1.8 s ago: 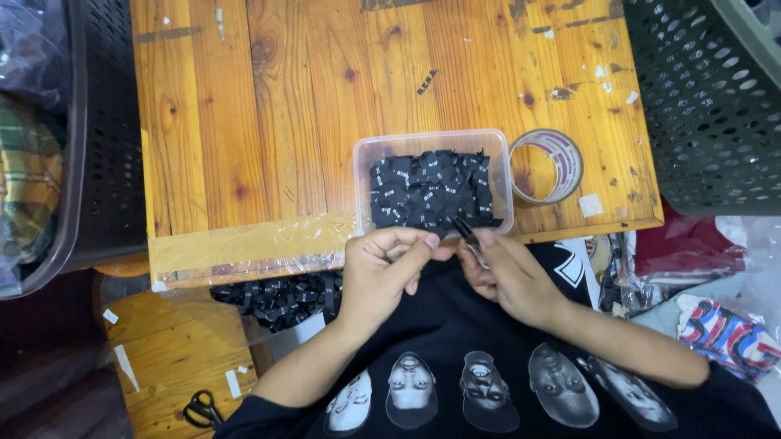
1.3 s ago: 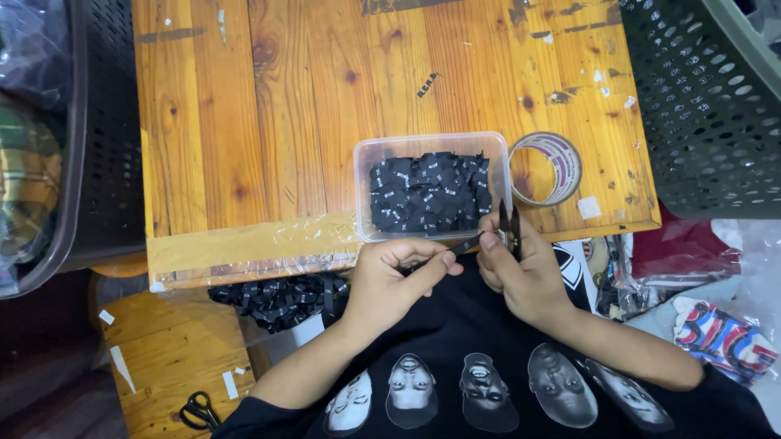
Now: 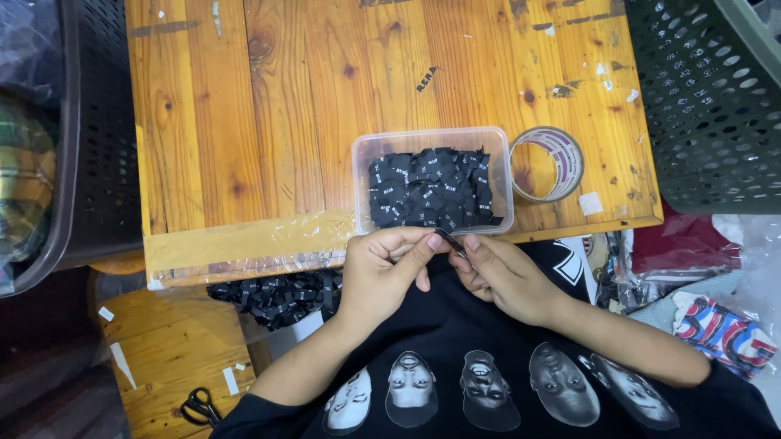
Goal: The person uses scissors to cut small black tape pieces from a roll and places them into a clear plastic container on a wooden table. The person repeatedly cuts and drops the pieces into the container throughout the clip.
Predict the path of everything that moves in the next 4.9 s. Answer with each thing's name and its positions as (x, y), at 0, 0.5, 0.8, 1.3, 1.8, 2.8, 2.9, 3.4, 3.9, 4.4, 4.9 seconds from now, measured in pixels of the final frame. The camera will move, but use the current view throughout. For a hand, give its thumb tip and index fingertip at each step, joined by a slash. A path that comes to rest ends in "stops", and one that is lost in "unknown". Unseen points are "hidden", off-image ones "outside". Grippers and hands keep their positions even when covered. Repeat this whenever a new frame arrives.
small black thread snips: (456, 246) (453, 244) (453, 244) (452, 244) (452, 244) (454, 244) (454, 243) (453, 243) (488, 244) (512, 223) (505, 226)
black printed label tape strip: (439, 233) (438, 233) (438, 233) (438, 233) (436, 234) (436, 234) (436, 234) (436, 234) (446, 248) (462, 243) (453, 238)
left hand: (437, 239)/(443, 230) (436, 242)/(439, 231) (436, 242)/(442, 233) (437, 242)/(441, 234) (435, 238)/(441, 232) (436, 237)/(443, 232) (436, 238)/(443, 233) (437, 240)/(444, 236) (439, 253)/(446, 241) (447, 258)/(457, 250) (440, 248)/(447, 241)
right hand: (471, 234)/(463, 283) (469, 232)/(469, 281) (467, 233)/(470, 284) (467, 233)/(469, 282) (469, 234)/(471, 282) (469, 234)/(466, 280) (469, 234)/(466, 280) (467, 234)/(465, 280) (458, 255)/(456, 232) (489, 223)/(477, 231) (488, 232)/(472, 233)

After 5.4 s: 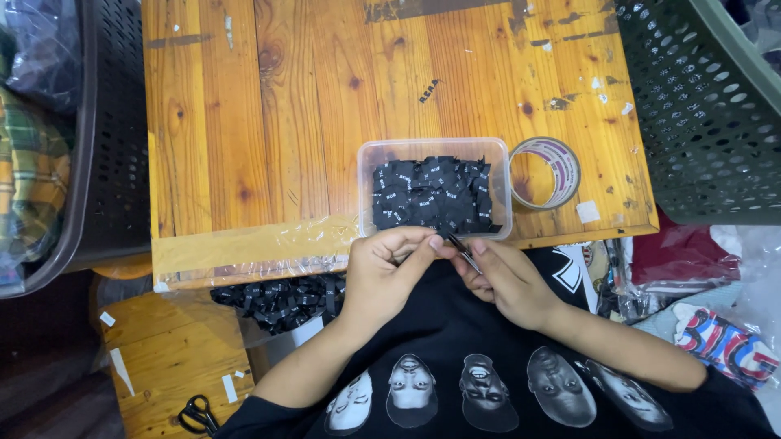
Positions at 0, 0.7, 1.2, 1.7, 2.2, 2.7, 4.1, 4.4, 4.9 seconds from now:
small black thread snips: (465, 252) (461, 247) (458, 245) (456, 246) (454, 246) (453, 246) (517, 231) (495, 247) (464, 254)
black printed label tape strip: (441, 233) (442, 233) (440, 233) (439, 234) (438, 235) (438, 236) (462, 245) (443, 236) (440, 233)
left hand: (443, 240)/(448, 235) (442, 237)/(447, 236) (443, 238)/(449, 239) (441, 239)/(447, 240) (441, 240)/(448, 241) (444, 243)/(449, 239) (448, 257)/(456, 250) (438, 246)/(442, 237) (440, 241)/(445, 236)
right hand: (477, 238)/(454, 276) (478, 236)/(462, 279) (478, 238)/(467, 282) (475, 239)/(464, 284) (473, 236)/(467, 286) (472, 238)/(469, 286) (494, 232)/(481, 231) (519, 226)/(465, 249) (477, 238)/(454, 278)

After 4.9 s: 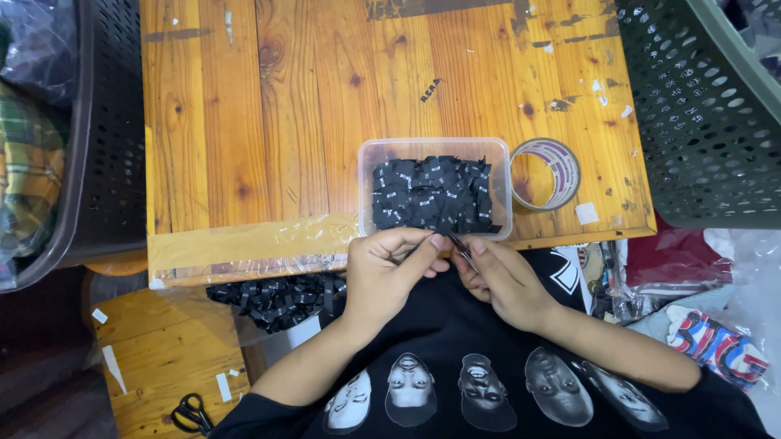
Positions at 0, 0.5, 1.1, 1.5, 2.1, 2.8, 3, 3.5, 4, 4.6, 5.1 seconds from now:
small black thread snips: (465, 254) (458, 246) (456, 244) (457, 244) (456, 244) (494, 245) (505, 239) (510, 234) (468, 251) stops
black printed label tape strip: (442, 232) (442, 235) (441, 236) (443, 237) (444, 239) (458, 253) (463, 254) (463, 248) (438, 226) (438, 228) (444, 230)
left hand: (442, 240)/(446, 235) (444, 244)/(448, 236) (446, 245)/(451, 239) (446, 247)/(451, 241) (447, 249)/(451, 240) (455, 262)/(463, 252) (458, 265)/(465, 251) (449, 259)/(457, 249) (429, 231)/(441, 227) (432, 229)/(441, 223) (442, 234)/(449, 228)
right hand: (478, 238)/(455, 277) (476, 237)/(462, 281) (477, 235)/(465, 280) (477, 238)/(470, 282) (476, 236)/(472, 284) (467, 246)/(461, 243) (479, 245)/(469, 243) (488, 236)/(476, 239) (482, 242)/(455, 273) (482, 240)/(459, 277) (481, 238)/(462, 277)

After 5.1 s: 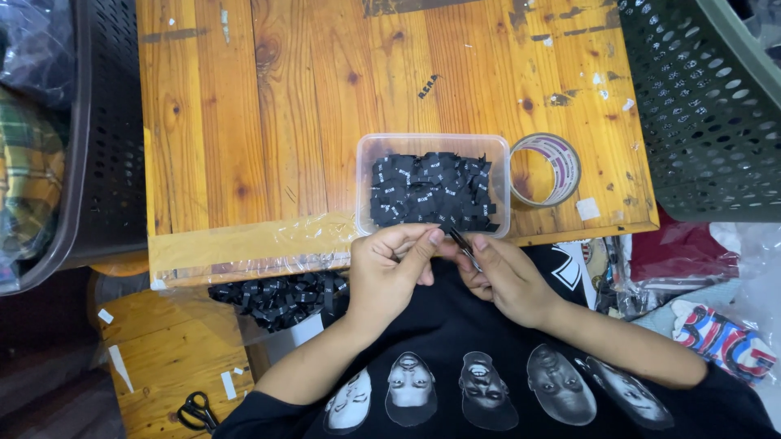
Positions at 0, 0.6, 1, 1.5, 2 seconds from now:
small black thread snips: (464, 246) (458, 240) (457, 240) (456, 241) (479, 240)
black printed label tape strip: (442, 228) (444, 229) (444, 229) (443, 230) (426, 223)
left hand: (439, 232)/(446, 226) (448, 231)/(458, 226) (448, 231)/(459, 228) (445, 232)/(458, 236) (399, 212)/(439, 205)
right hand: (480, 236)/(460, 275) (478, 233)/(465, 278) (474, 232)/(469, 282) (474, 233)/(469, 283) (496, 235)/(479, 274)

